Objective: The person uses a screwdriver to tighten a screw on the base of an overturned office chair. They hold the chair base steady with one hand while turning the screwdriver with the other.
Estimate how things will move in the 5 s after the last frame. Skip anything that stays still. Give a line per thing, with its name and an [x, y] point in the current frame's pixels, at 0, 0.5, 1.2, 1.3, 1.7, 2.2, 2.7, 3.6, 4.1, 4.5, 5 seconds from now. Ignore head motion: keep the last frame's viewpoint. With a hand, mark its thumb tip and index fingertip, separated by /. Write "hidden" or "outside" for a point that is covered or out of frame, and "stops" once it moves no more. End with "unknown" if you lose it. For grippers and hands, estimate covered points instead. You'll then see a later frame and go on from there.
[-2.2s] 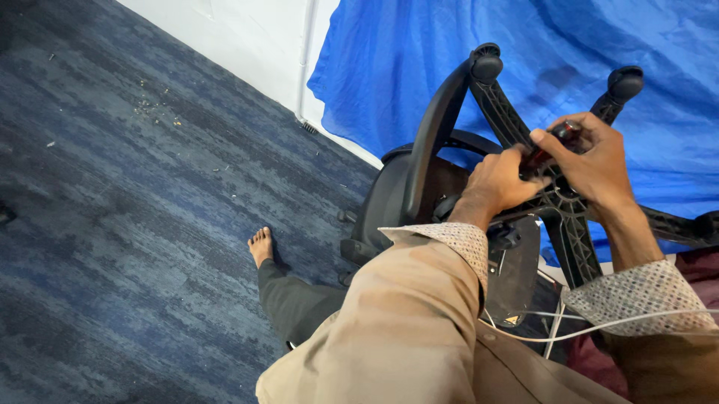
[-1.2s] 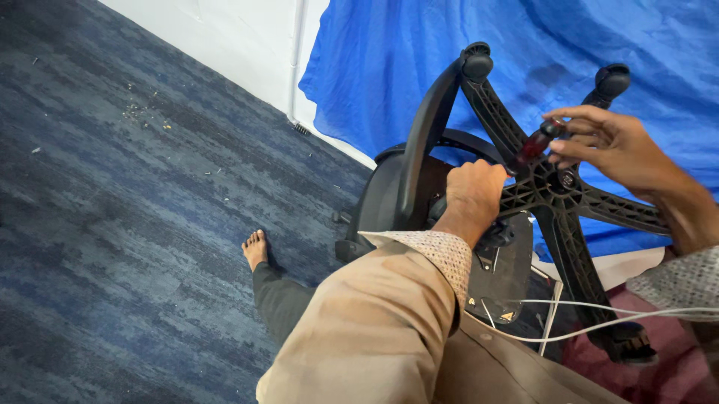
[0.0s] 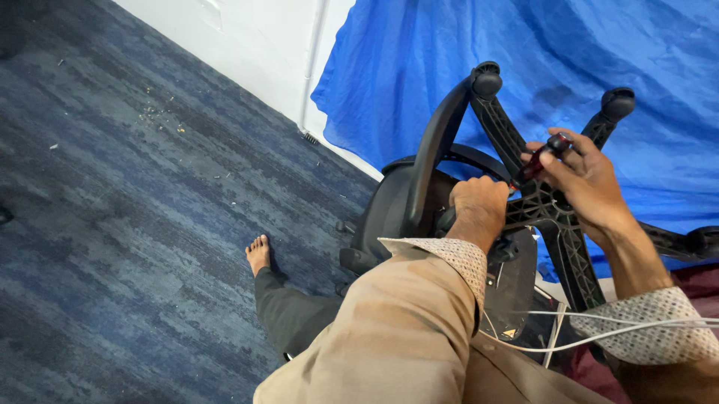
left hand: [496, 207]/[496, 196] [528, 186]/[508, 173] [531, 192]/[520, 163] [530, 199]/[517, 169] [529, 193]/[518, 170] [526, 193]/[521, 169] [527, 192]/[518, 159] [528, 190]/[520, 169] [539, 185]/[525, 164] [541, 186]/[519, 160] [536, 195]/[517, 162]
right hand: [547, 157]/[549, 135] [546, 162]/[548, 140] [536, 160]/[543, 146] [527, 156]/[539, 155] [535, 161]/[544, 143] [544, 165]/[552, 142] [541, 165]/[546, 151] [542, 153]/[547, 141] [542, 150]/[559, 140] [531, 154]/[551, 149] [530, 165]/[548, 155]

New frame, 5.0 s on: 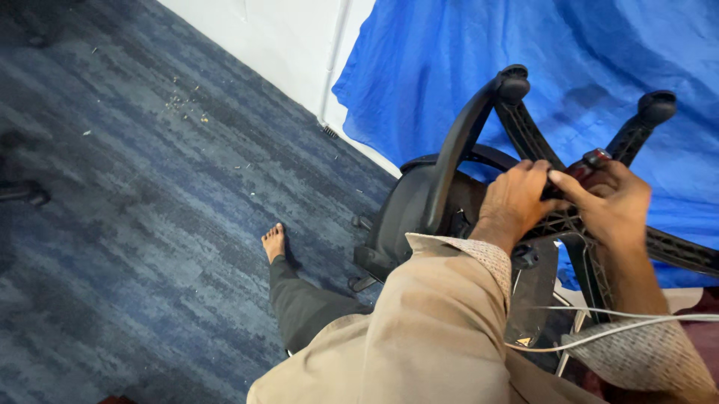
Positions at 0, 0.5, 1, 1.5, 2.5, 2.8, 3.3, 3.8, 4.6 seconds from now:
red and black screwdriver: [576, 172] [580, 177] [581, 180] [582, 181] [580, 180] [577, 183] [571, 187] [574, 186] [569, 179]
right hand: [560, 176]/[581, 166] [562, 169]/[581, 169] [559, 176]/[577, 172] [558, 174]/[569, 183] [561, 172]/[577, 177] [581, 188]/[582, 170] [578, 191]/[579, 172] [585, 191]/[592, 167] [567, 182]/[579, 173]

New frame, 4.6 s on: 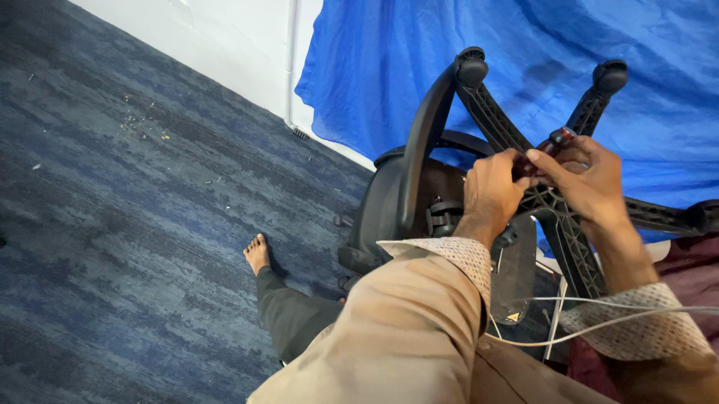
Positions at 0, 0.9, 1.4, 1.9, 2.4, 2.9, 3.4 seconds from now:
left hand: [532, 179]/[520, 158] [533, 173]/[515, 144] [530, 174]/[513, 149] [533, 174]/[513, 145] [531, 169]/[513, 146] [531, 169]/[510, 142] [533, 168]/[516, 144]
right hand: [537, 157]/[548, 147] [544, 154]/[546, 130] [545, 152]/[545, 127] [547, 151]/[549, 130] [544, 139]/[549, 125] [542, 147]/[541, 120] [546, 153]/[549, 127]

